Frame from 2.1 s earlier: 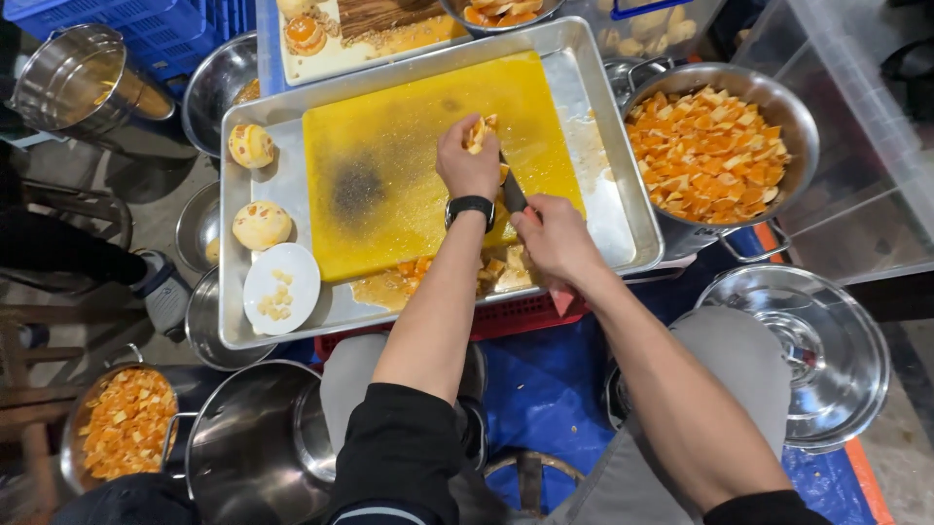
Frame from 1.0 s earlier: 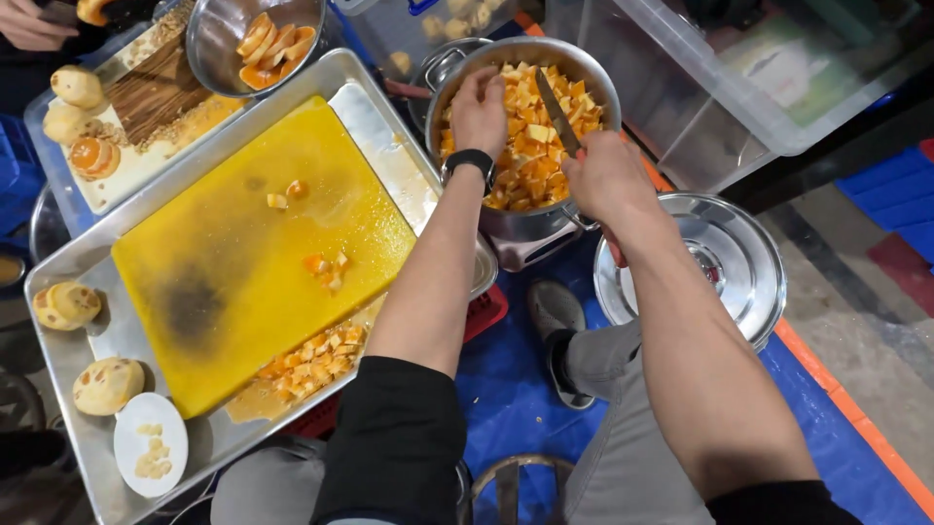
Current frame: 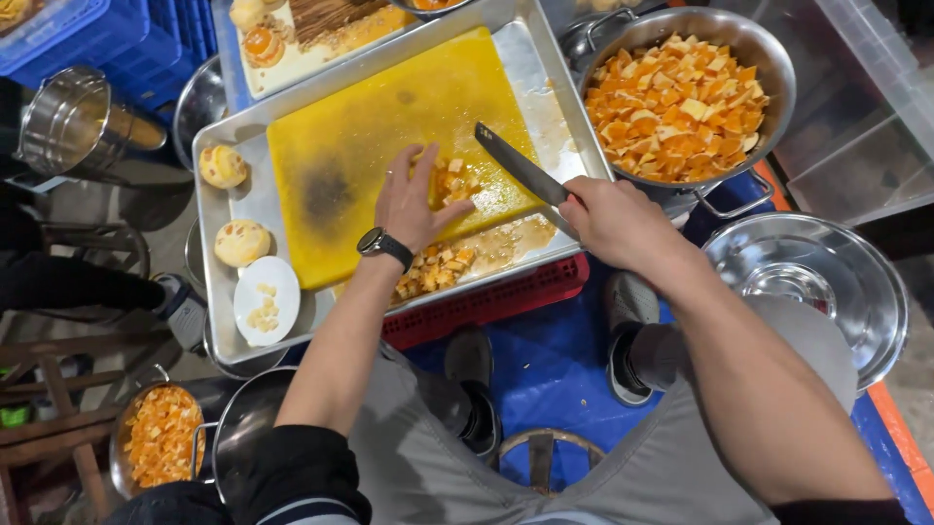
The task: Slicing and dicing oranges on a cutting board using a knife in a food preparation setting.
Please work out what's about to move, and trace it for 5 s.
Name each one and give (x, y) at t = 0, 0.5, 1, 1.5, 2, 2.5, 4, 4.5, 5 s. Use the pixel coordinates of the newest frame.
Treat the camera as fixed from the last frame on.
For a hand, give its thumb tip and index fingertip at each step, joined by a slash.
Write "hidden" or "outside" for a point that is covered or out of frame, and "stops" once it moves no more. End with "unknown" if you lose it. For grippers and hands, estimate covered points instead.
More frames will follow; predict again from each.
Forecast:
red-handled kitchen knife: (552, 191) (517, 218) (510, 214) (517, 203) (695, 131) (713, 130) (619, 140) (614, 136) (593, 127)
small bunch of diced orange: (454, 179) (445, 183) (448, 194) (455, 167) (629, 89) hidden hidden hidden hidden
left hand: (472, 203)/(434, 146) (454, 200)/(437, 177) (460, 219)/(429, 159) (453, 183)/(438, 153) (594, 113)/(595, 74) (624, 141)/(625, 142) (474, 91)/(474, 80) (425, 101)/(427, 89) (341, 155)/(322, 133)
right hand: (571, 208)/(568, 200) (528, 229)/(527, 233) (522, 227)/(528, 241) (532, 215)/(532, 228) (709, 161)/(710, 164) (722, 153)/(721, 154) (642, 186)/(643, 145) (628, 169)/(630, 131) (605, 164)/(600, 122)

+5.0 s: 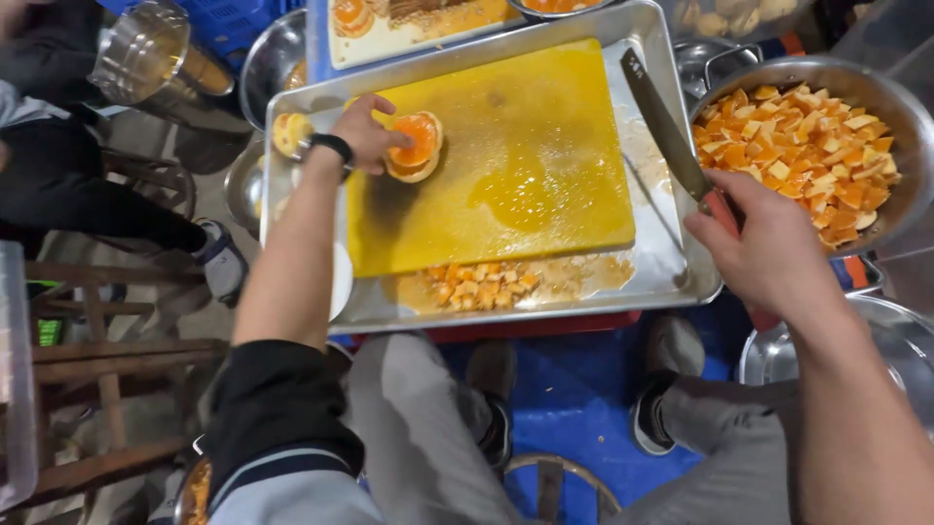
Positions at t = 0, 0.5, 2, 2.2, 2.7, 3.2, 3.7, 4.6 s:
red-handled kitchen knife: (698, 182) (610, 226) (548, 218) (536, 189) (639, 307) (598, 238) (578, 236) (556, 214)
round orange slice: (414, 140) (495, 161) (519, 157) (523, 159) (525, 167) (536, 184) (537, 172) (539, 173)
left hand: (407, 143)/(393, 115) (488, 185)/(481, 148) (529, 181)/(521, 160) (530, 182)/(523, 158) (526, 172)/(549, 151) (553, 205)/(534, 174) (554, 196)/(541, 164) (544, 196)/(538, 173)
right hand: (701, 225)/(706, 179) (611, 258)/(618, 221) (557, 247)/(561, 229) (545, 214)/(549, 208) (641, 331)/(642, 310) (597, 257)/(606, 237) (576, 258)/(580, 238) (561, 235)/(564, 220)

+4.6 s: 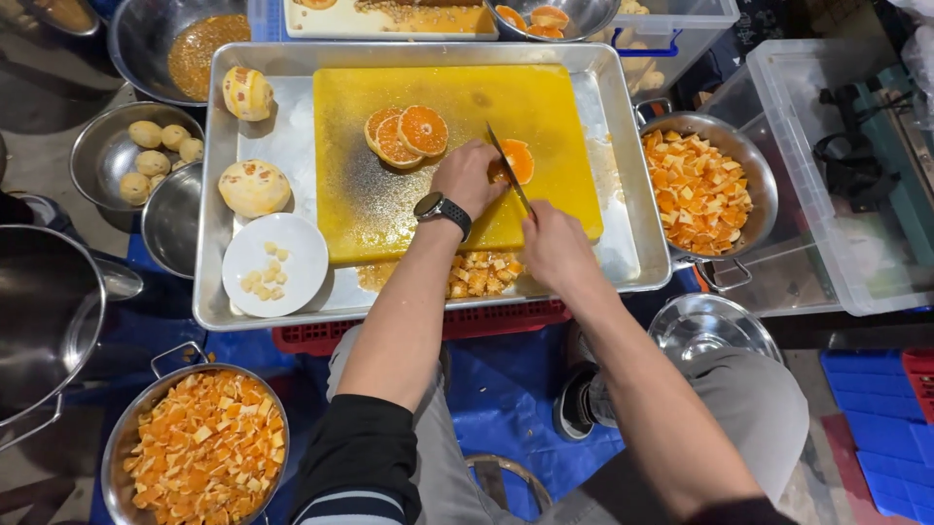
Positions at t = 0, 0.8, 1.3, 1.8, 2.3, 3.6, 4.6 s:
red-handled kitchen knife: (524, 201) (541, 235) (556, 194) (539, 227) (535, 222) (584, 304) (554, 236)
round orange slice: (512, 162) (513, 155) (532, 137) (539, 134) stops
round orange slice: (422, 130) (422, 129) (436, 145) (495, 170) (495, 168) (500, 185) (512, 175)
left hand: (500, 189)/(496, 167) (406, 143)/(410, 112) (442, 166)/(432, 120) (495, 192)/(484, 157) (495, 192)/(483, 161) (485, 200)/(502, 173) (510, 201)/(507, 159)
right hand: (531, 219)/(527, 209) (557, 255)/(549, 236) (557, 211)/(556, 199) (544, 248)/(542, 231) (540, 242)/(536, 234) (589, 327)/(586, 309) (559, 254)/(556, 241)

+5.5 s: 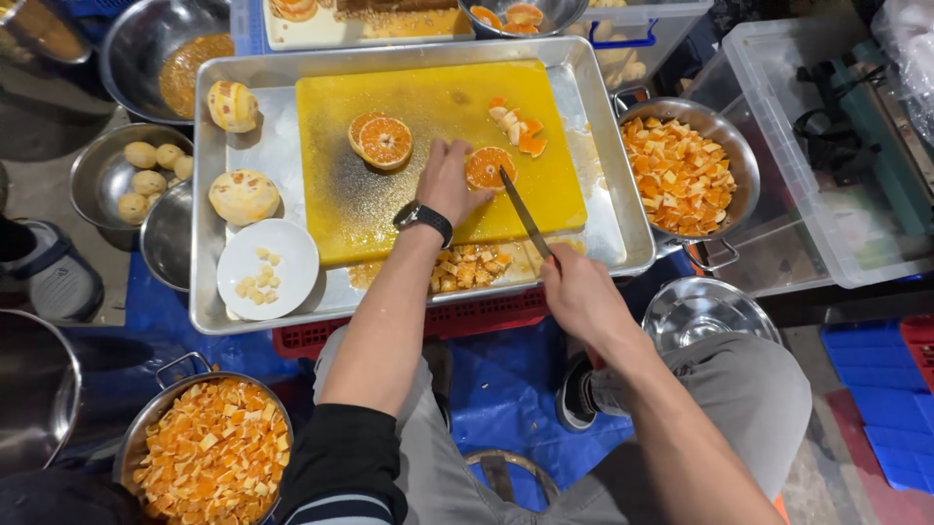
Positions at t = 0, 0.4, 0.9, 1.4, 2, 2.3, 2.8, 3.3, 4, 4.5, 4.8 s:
red-handled kitchen knife: (541, 248) (511, 224) (527, 254) (564, 227) (536, 170) (526, 207) (523, 219) (522, 226) (484, 193) (516, 239) (490, 225)
round orange slice: (489, 168) (491, 166) (494, 168) (505, 164) (505, 158) (505, 156) hidden hidden hidden hidden hidden
round orange slice: (385, 141) (385, 141) (385, 141) (385, 141) (377, 145) (384, 143) (427, 162) (456, 170) (459, 168) stops
left hand: (489, 196)/(471, 154) (480, 193)/(471, 162) (478, 194)/(468, 165) (488, 173)/(486, 149) (359, 146)/(347, 122) (399, 168)/(367, 133) (446, 195)/(419, 148) (463, 199)/(444, 154) (466, 197)/(449, 160) (463, 197)/(444, 168) (455, 198)/(443, 172)
right hand: (543, 267)/(544, 258) (513, 240)/(514, 233) (532, 276)/(531, 275) (565, 247)/(566, 236) (552, 201)/(550, 188) (541, 226)/(534, 209) (526, 235)/(523, 218) (526, 245)/(528, 230) (493, 216)/(495, 210) (521, 264)/(521, 259) (494, 246)/(496, 239)

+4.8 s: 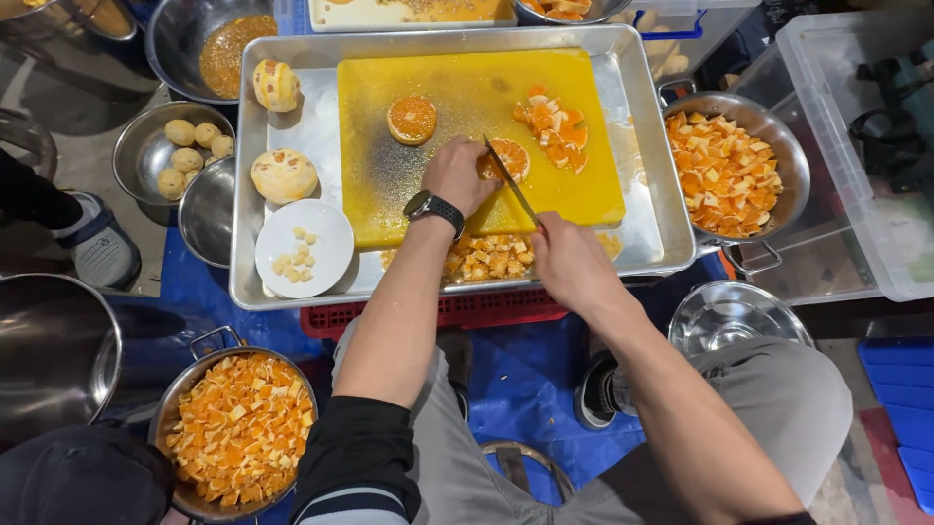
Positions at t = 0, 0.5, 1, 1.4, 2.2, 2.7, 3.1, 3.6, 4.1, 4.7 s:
red-handled kitchen knife: (531, 214) (588, 280) (595, 269) (557, 220) (535, 188) (557, 217) (541, 222) (550, 227) (561, 226) (543, 228)
left hand: (494, 186)/(484, 159) (478, 187)/(500, 147) (489, 197)/(504, 160) (507, 191)/(498, 160) (516, 185)/(500, 148) (513, 185)/(501, 162) (508, 188)/(497, 153) (501, 189)/(493, 161) (499, 188)/(495, 172) (497, 183)/(492, 176)
right hand: (534, 235)/(535, 229) (587, 292)/(585, 282) (589, 284)/(590, 276) (562, 238)/(562, 226) (540, 211)/(537, 211) (563, 238)/(560, 231) (545, 237)/(543, 230) (556, 245)/(553, 238) (560, 248)/(557, 239) (545, 247)/(543, 241)

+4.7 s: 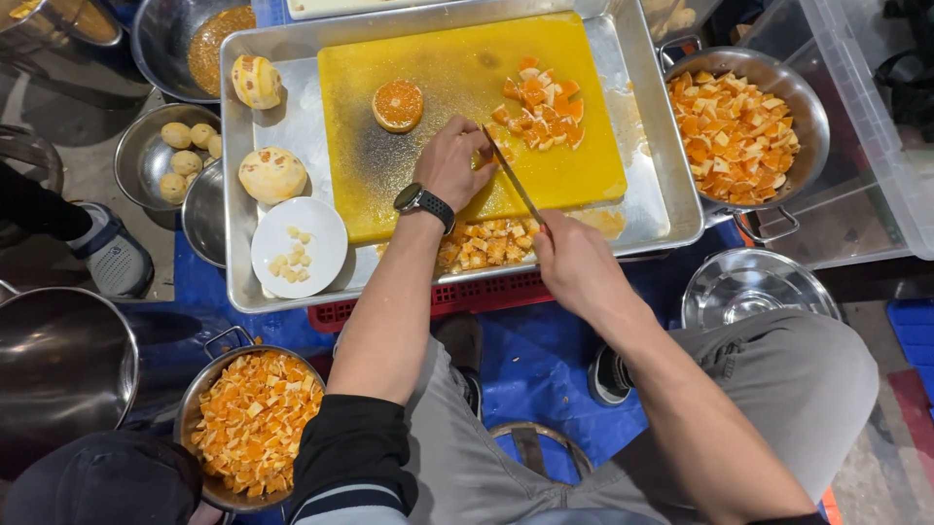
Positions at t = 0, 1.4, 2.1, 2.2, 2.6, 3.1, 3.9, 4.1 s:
red-handled kitchen knife: (536, 214) (635, 169) (609, 194) (609, 199) (606, 188) (612, 207) stops
round orange slice: (482, 155) (530, 127) (509, 118) (505, 113) (498, 115) (511, 124) (510, 140) (509, 140)
left hand: (490, 167)/(483, 160) (508, 116)/(507, 69) (503, 132)/(487, 105) (500, 124)/(485, 107) (500, 123)/(486, 109) (506, 137)/(502, 131) (511, 144)/(507, 143) (513, 145)/(507, 145)
right hand: (538, 235)/(537, 227) (644, 190)/(634, 187) (621, 215)/(607, 199) (621, 220)/(606, 204) (615, 208)/(602, 192) (628, 224)/(616, 220) (636, 233)/(622, 218) (637, 234)/(623, 212)

